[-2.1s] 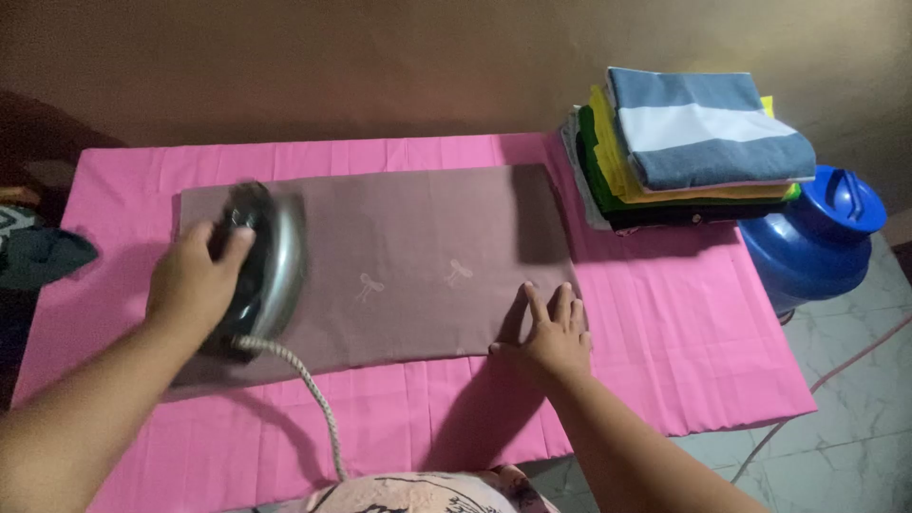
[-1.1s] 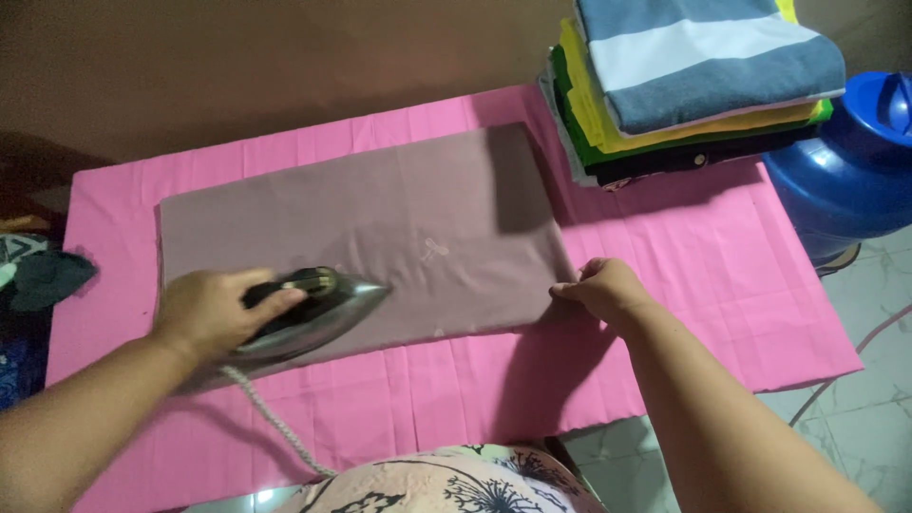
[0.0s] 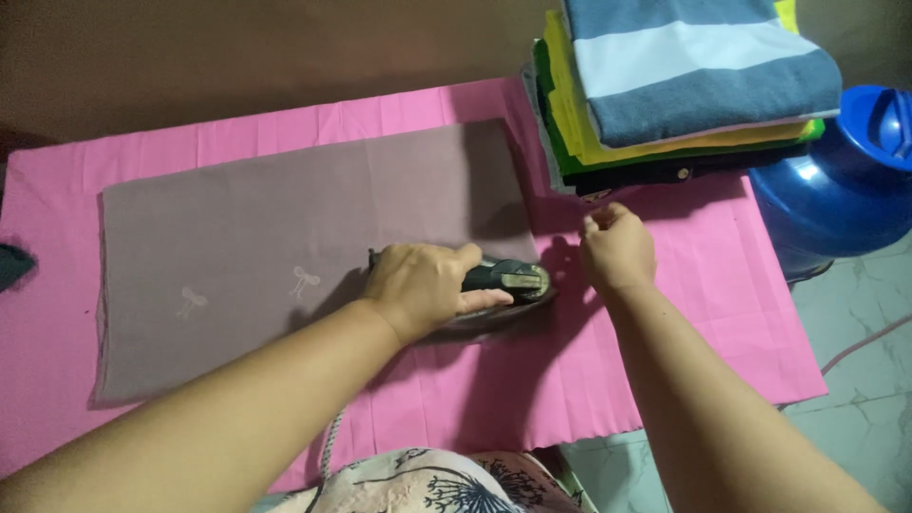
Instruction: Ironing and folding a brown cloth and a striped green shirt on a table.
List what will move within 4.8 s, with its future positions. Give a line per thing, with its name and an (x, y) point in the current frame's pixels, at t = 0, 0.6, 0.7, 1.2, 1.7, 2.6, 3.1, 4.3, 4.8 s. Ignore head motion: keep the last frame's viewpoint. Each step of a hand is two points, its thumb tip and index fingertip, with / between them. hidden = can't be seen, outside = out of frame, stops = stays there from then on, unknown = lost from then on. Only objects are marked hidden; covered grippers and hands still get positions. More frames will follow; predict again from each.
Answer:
black and silver clothes iron: (467, 292) (390, 231) (413, 200) (307, 214) (283, 242) (144, 237) (172, 222) (180, 209) (268, 186)
left hand: (506, 299)/(468, 271) (426, 220)/(384, 209) (451, 179)/(405, 179) (304, 201)/(277, 198) (274, 218)/(249, 224) (119, 206)/(105, 223) (153, 192)/(129, 200) (173, 187)/(151, 186) (276, 159)/(245, 148)
right hand: (587, 219)/(588, 222) (523, 214)/(526, 164) (513, 215)/(515, 161) (422, 189)/(421, 146) (395, 205)/(418, 155) (395, 214)/(405, 149) (324, 307)/(322, 242) (411, 217)/(431, 172) (408, 219)/(431, 174)

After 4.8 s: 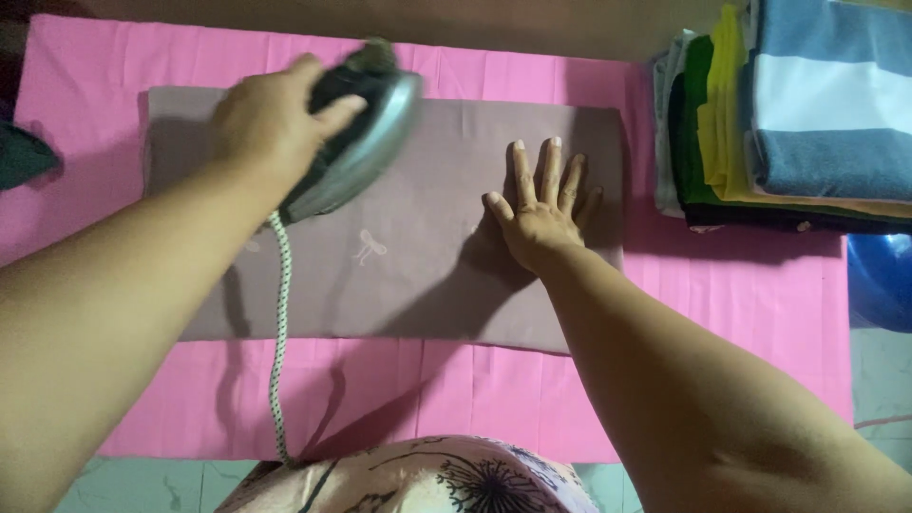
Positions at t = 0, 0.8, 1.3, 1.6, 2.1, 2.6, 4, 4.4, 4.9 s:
black and silver clothes iron: (342, 135) (265, 287) (417, 291) (441, 280) (533, 281) (504, 209) (128, 228) (24, 98) outside
left hand: (360, 105)/(317, 80) (264, 326)/(245, 282) (455, 337)/(422, 287) (483, 318)/(448, 272) (594, 319)/(550, 277) (585, 222)/(532, 183) (83, 198)/(50, 200) outside (18, 231)/outside
right hand: (487, 197)/(517, 147) (540, 288)/(561, 235) (591, 290)/(598, 244) (619, 290)/(638, 247) (669, 302)/(706, 266) (638, 312)/(686, 270) (387, 261)/(374, 176) (349, 307)/(352, 210) (340, 313)/(346, 213)

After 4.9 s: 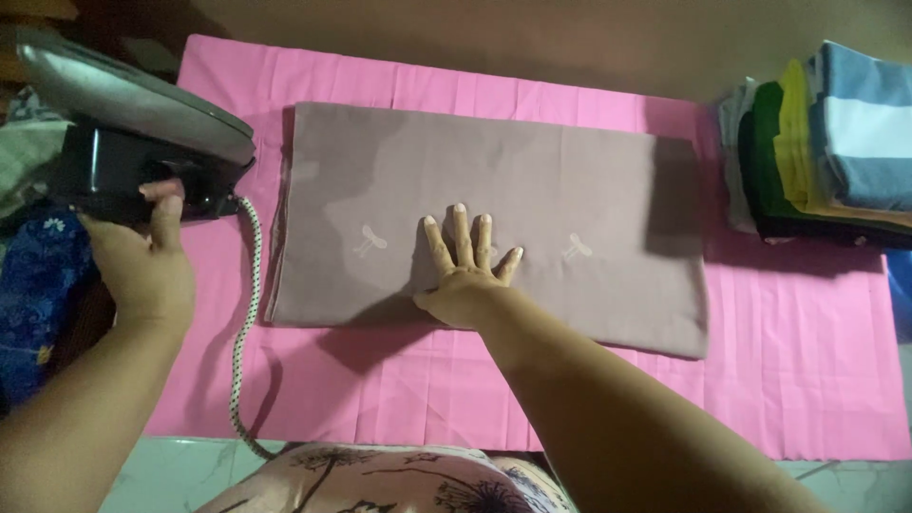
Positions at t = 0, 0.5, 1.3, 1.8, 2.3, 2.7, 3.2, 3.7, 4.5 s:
black and silver clothes iron: (150, 143) (182, 167) stops
mauve-brown cloth: (492, 225) (492, 225) (480, 218) (484, 217) (527, 233) (534, 231) (545, 230) (554, 232) (555, 237)
left hand: (170, 207)/(97, 185) (173, 212)/(102, 199) (310, 212)/(254, 167) (317, 203)/(302, 202) (515, 192)/(478, 171) (527, 215)/(518, 170) (533, 265)/(536, 208) (423, 313)/(429, 297) (467, 253)/(456, 225)
right hand: (416, 304)/(428, 221) (414, 302)/(424, 220) (368, 252)/(393, 176) (428, 157)/(407, 166) (545, 162)/(488, 171) (534, 161)/(520, 146) (565, 223)/(561, 202) (563, 306)/(564, 300) (559, 252)/(567, 218)

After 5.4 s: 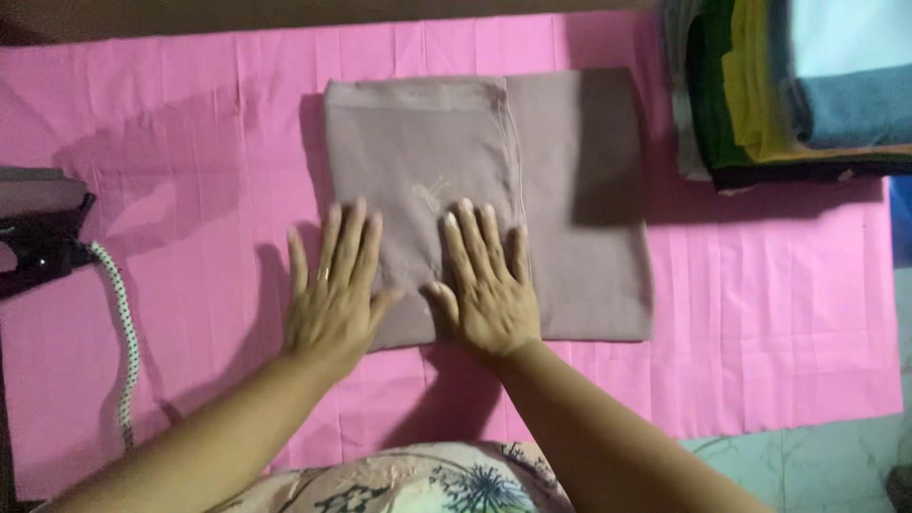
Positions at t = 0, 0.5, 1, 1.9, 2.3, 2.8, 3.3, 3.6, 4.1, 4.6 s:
mauve-brown cloth: (487, 207) (487, 207) (494, 198) (548, 201) (539, 189) (514, 293) (545, 314) (547, 299) (526, 259) (531, 287)
left hand: (401, 284)/(365, 213) (367, 274)/(304, 203) (368, 173)/(354, 115) (621, 111)/(610, 68) (492, 129)/(469, 66) (431, 334)/(370, 272) (508, 286)/(575, 230) (462, 267)/(472, 238) (452, 203)/(428, 157) (466, 319)/(389, 264)
right hand: (426, 282)/(447, 213) (455, 262)/(483, 196) (370, 363)/(345, 326) (651, 285)/(673, 270) (621, 295)/(636, 283) (665, 261)/(660, 226) (667, 350)/(668, 327) (726, 311)/(725, 298) (664, 278)/(700, 244) (610, 340)/(675, 334)

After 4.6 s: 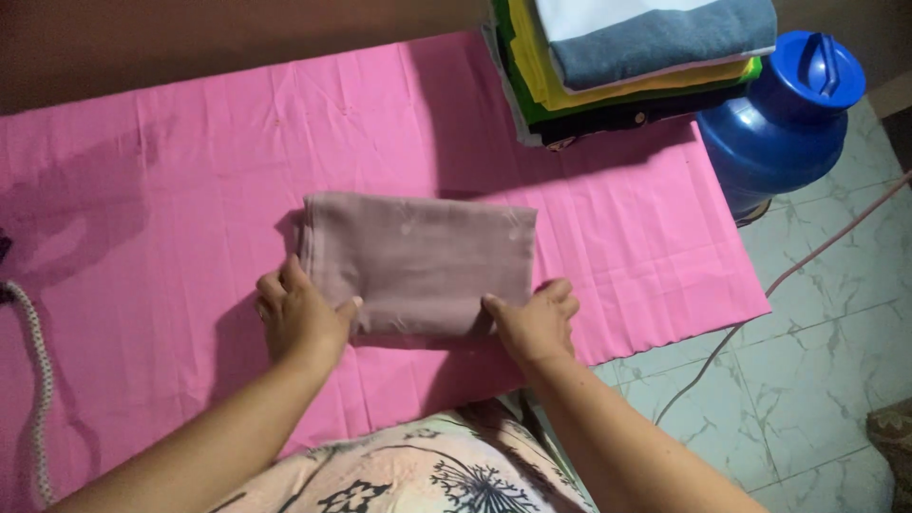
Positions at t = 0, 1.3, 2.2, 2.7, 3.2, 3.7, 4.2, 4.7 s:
mauve-brown cloth: (419, 268) (587, 0) (615, 13) stops
left hand: (360, 300)/(285, 260) (507, 27)/(508, 27) (594, 56)/(541, 7) (546, 41)/(498, 16) (240, 218)/(221, 205) (54, 308)/(85, 316) outside outside
right hand: (487, 297)/(551, 287) (709, 12)/(691, 11) (652, 32)/outside (630, 36)/outside (355, 217)/(349, 199) (49, 300)/(31, 303) outside outside

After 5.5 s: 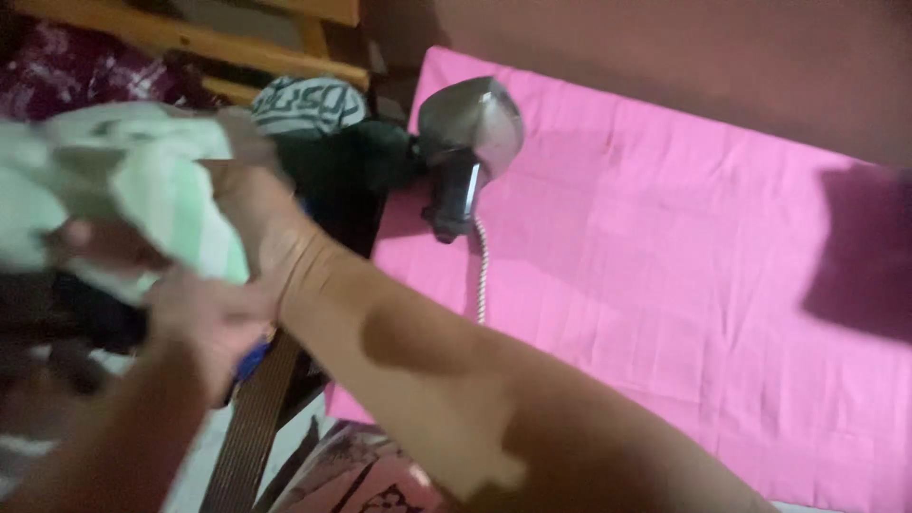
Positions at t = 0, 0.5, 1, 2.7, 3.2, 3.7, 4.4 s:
green and white striped shirt: (121, 185) (480, 256) outside outside (659, 193) outside (803, 327)
left hand: (267, 258)/(255, 255) (221, 107)/(251, 89) (657, 22)/(719, 25) (804, 314)/(784, 292) unknown
right hand: (132, 253)/(130, 215) (397, 229)/(367, 204) outside outside/(801, 322) outside outside outside

